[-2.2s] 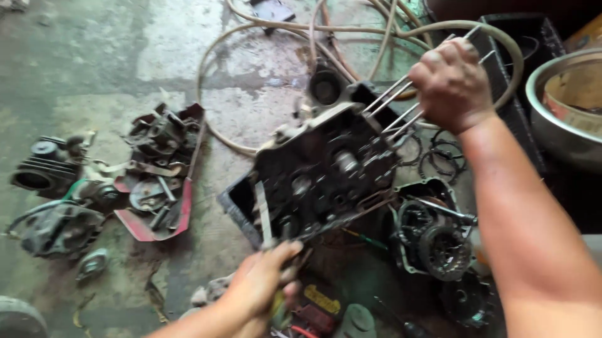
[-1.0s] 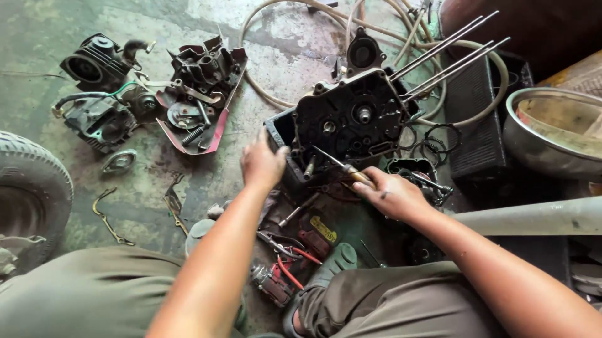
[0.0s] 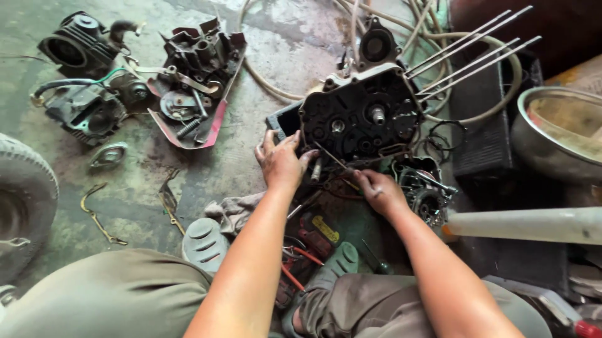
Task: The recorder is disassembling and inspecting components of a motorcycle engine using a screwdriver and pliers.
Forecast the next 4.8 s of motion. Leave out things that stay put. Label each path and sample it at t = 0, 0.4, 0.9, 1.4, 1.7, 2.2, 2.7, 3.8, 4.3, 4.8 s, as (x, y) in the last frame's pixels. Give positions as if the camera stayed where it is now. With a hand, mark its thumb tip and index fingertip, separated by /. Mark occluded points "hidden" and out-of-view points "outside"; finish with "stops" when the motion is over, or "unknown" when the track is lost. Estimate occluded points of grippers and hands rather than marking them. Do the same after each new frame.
black engine crankcase with long studs: (360, 118) (360, 118) (360, 118) (360, 118) (360, 118) (360, 118) (360, 118) (357, 121) (346, 125) (344, 127)
flat screwdriver with yellowish handle: (350, 170) (354, 175) (351, 174) (352, 173) (356, 173) (360, 173) (356, 177) (274, 160) (283, 154) (289, 144)
left hand: (315, 153)/(300, 132) (315, 155)/(300, 132) (315, 151)/(298, 134) (315, 151)/(299, 133) (311, 154)/(299, 133) (273, 135)/(270, 131) (254, 140)/(249, 134) (266, 168)/(263, 165) (284, 162)/(272, 156) (294, 156)/(271, 148)
right hand: (359, 175)/(362, 175) (357, 187)/(365, 170) (352, 185)/(357, 169) (351, 184)/(369, 186) (356, 184)/(374, 185) (358, 187)/(376, 184) (363, 189)/(371, 183) (436, 100)/(414, 54) (422, 83)/(419, 80) (420, 85)/(417, 80)

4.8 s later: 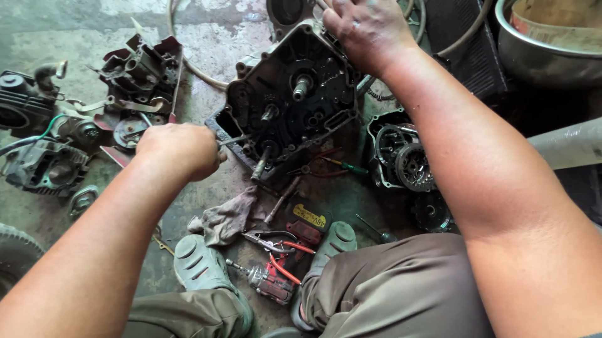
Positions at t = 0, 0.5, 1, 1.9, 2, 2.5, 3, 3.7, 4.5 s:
black engine crankcase with long studs: (291, 100) (290, 96) (295, 101) (314, 99) (314, 99) (313, 98) (314, 95) (307, 103) (296, 106)
flat screwdriver with yellowish handle: (217, 145) (208, 142) (210, 147) (222, 122) (222, 122) (217, 121) (219, 112) (222, 110) (215, 103)
left hand: (224, 156)/(203, 154) (217, 158)/(201, 152) (207, 159)/(201, 151) (207, 114)/(197, 122) (208, 115)/(198, 121) (207, 117)/(195, 119) (207, 110)/(193, 109) (211, 104)/(194, 101) (209, 99)/(202, 97)
right hand: (344, 25)/(338, 19) (343, 24)/(336, 16) (346, 28)/(341, 23) (360, 27)/(364, 26) (361, 31)/(358, 23) (363, 32)/(362, 27) (365, 43)/(361, 30) (363, 53)/(352, 39) (359, 70)/(356, 59)

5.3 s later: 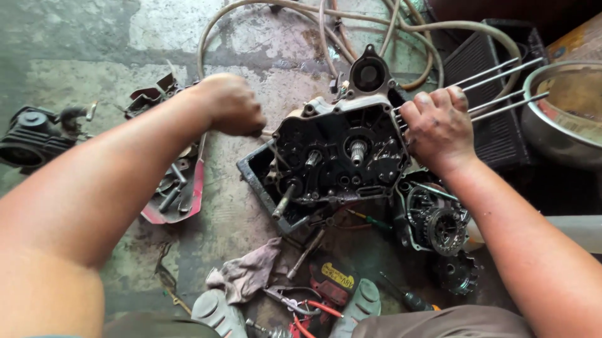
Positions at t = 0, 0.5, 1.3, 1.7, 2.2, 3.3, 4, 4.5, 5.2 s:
black engine crankcase with long studs: (339, 153) (338, 153) (340, 148) (339, 149) (339, 148) (338, 146) (338, 146) (337, 147) (352, 161)
flat screwdriver with yellowish handle: (262, 132) (266, 155) (264, 196) (262, 219) (297, 238) (308, 228) (309, 228) (312, 225) (404, 208)
left hand: (255, 127)/(231, 124) (254, 152)/(242, 149) (270, 197)/(265, 194) (253, 239)/(251, 224) (303, 246)/(297, 235) (322, 234)/(310, 221) (326, 236)/(311, 221) (325, 227)/(303, 212) (457, 287)/(394, 221)
right hand: (410, 125)/(408, 115) (415, 114)/(410, 112) (419, 109)/(414, 108) (417, 110)/(414, 107) (420, 106)/(415, 102) (419, 105)/(412, 103) (418, 107)/(412, 104) (417, 107)/(411, 103) (414, 205)/(402, 174)

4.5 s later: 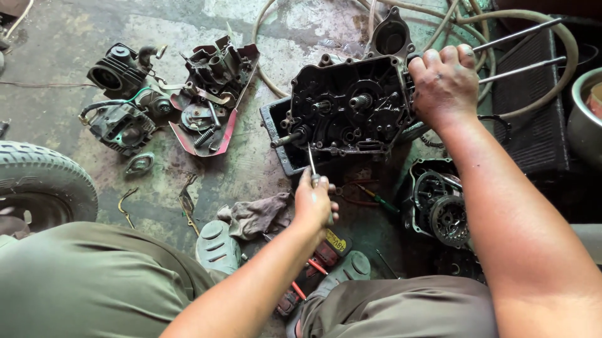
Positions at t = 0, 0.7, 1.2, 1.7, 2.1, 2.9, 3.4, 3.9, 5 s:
black engine crankcase with long studs: (349, 106) (353, 105) (353, 105) (383, 111) (365, 120) (359, 116) (366, 119) stops
flat screwdriver with yellowish handle: (314, 177) (387, 149) (498, 113) (520, 104) (511, 79) (481, 209) (490, 206) (438, 200) (388, 217)
left hand: (324, 179)/(309, 165) (412, 210)/(369, 143) (285, 117)/(271, 133) (334, 150)/(333, 167) (322, 175)/(315, 192) (322, 149)/(322, 147) (332, 154)/(330, 153) (334, 147)/(331, 147) (332, 150)/(335, 153)
right hand: (428, 78)/(423, 73) (394, 142)/(394, 121) (496, 81)/(487, 95) (513, 86)/(512, 94) (500, 61)/(495, 73) (448, 202)/(464, 193) (458, 195)/(473, 192) (412, 198)/(426, 191) (370, 226)/(383, 211)

